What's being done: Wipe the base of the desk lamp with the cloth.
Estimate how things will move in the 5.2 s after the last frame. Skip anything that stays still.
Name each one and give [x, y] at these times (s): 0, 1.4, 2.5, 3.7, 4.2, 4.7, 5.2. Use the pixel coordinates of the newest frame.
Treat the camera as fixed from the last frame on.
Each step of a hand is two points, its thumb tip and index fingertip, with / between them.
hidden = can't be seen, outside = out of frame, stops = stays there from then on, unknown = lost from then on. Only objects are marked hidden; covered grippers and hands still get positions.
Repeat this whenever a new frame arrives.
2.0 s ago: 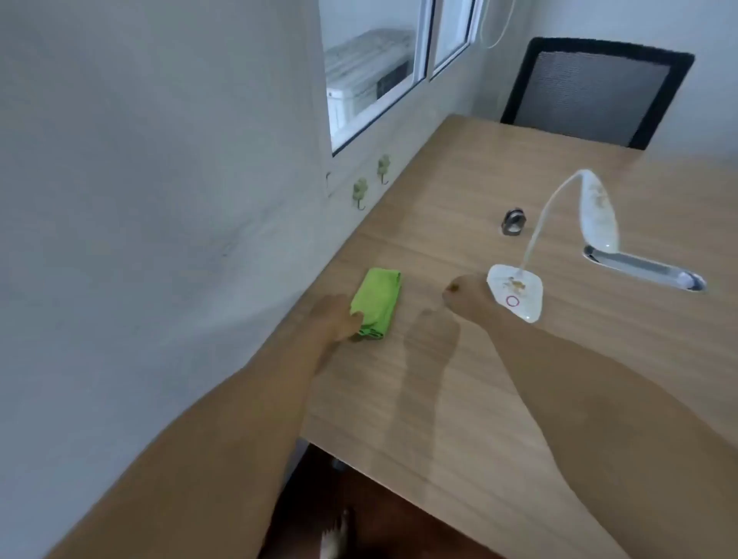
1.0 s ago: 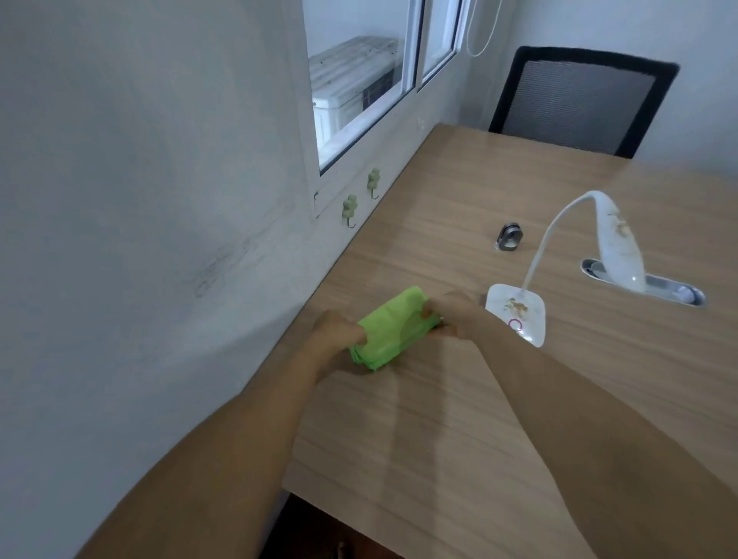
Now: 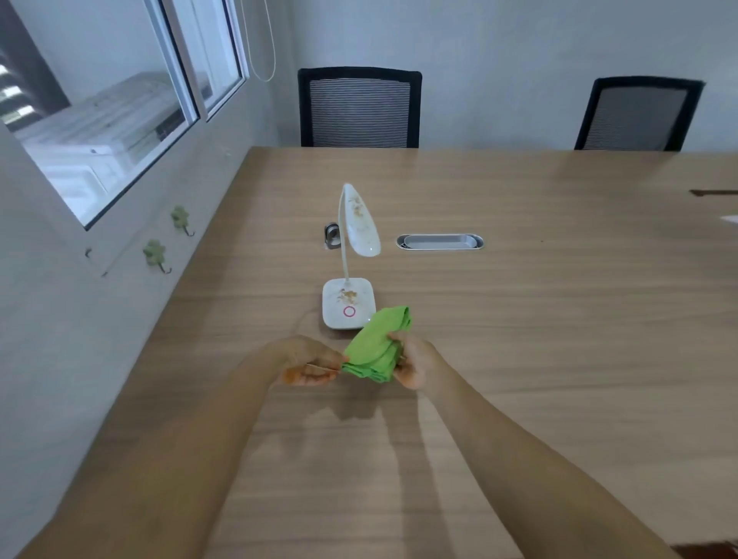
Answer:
green cloth: [377, 343] [345, 299] [362, 309] [336, 293] [344, 310] [341, 329] [333, 302]
left hand: [344, 364]/[343, 363] [330, 325]/[328, 311] [330, 323]/[327, 298] [323, 319]/[328, 306] stops
right hand: [383, 337]/[380, 336] [368, 301]/[344, 296] [390, 310]/[369, 300] [360, 301]/[351, 289] [365, 305]/[354, 298] [360, 322]/[345, 313] [346, 314]/[345, 301]

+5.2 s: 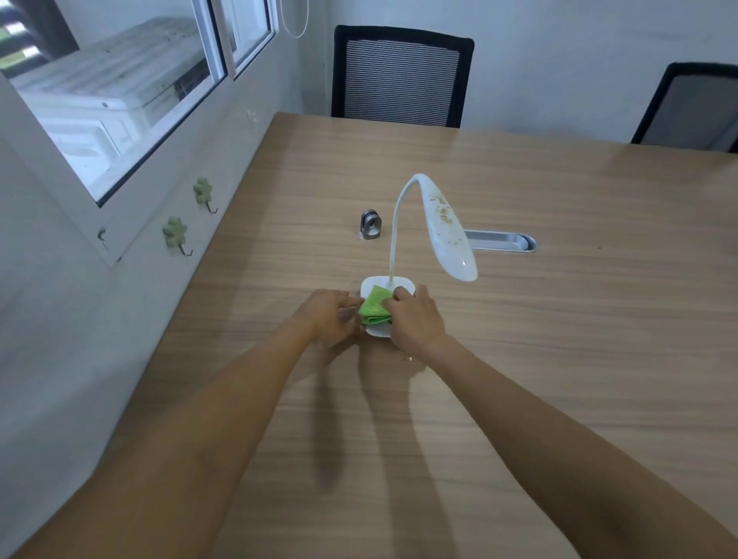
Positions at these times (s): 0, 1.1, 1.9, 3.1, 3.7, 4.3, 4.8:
green cloth: [376, 307] [402, 335] [356, 337] [362, 281] [362, 325] [357, 329] [363, 318]
left hand: [365, 325]/[362, 307] [367, 331]/[365, 315] [349, 320]/[356, 318] [340, 300]/[342, 298] [334, 334]/[345, 327] [331, 339]/[341, 327] [345, 315]/[349, 301]
right hand: [390, 323]/[388, 305] [426, 336]/[408, 326] [391, 341]/[388, 335] [422, 340]/[403, 311] [423, 337]/[403, 314] [425, 343]/[404, 319] [378, 345]/[384, 318]

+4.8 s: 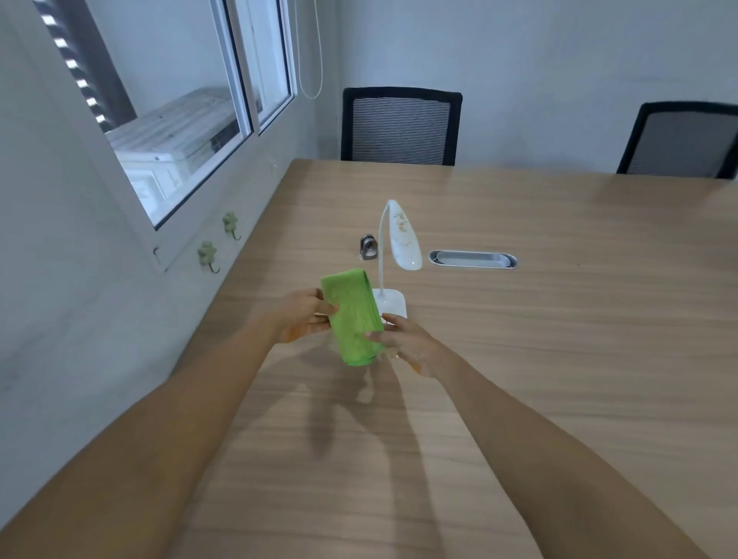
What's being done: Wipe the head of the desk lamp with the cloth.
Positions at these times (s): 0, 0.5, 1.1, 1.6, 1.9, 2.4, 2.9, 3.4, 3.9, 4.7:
green cloth: [353, 316] [389, 341] [460, 236] [410, 238] [431, 261] [392, 276] [393, 217] [416, 228] [433, 309] [380, 348]
left hand: [337, 312]/[341, 301] [363, 314]/[366, 310] [383, 180]/[389, 201] [404, 197]/[403, 216] [406, 200]/[402, 214] [406, 201]/[403, 215] [394, 207]/[395, 215] [401, 202]/[401, 210] [399, 199]/[402, 209] [355, 352]/[362, 331]
right hand: [364, 336]/[372, 318] [382, 333]/[386, 339] [472, 235]/[460, 210] [449, 243]/[415, 230] [484, 255]/[444, 246] [441, 276]/[401, 276] [438, 217]/[401, 214] [469, 239]/[430, 223] [475, 316]/[444, 298] [395, 346]/[381, 334]

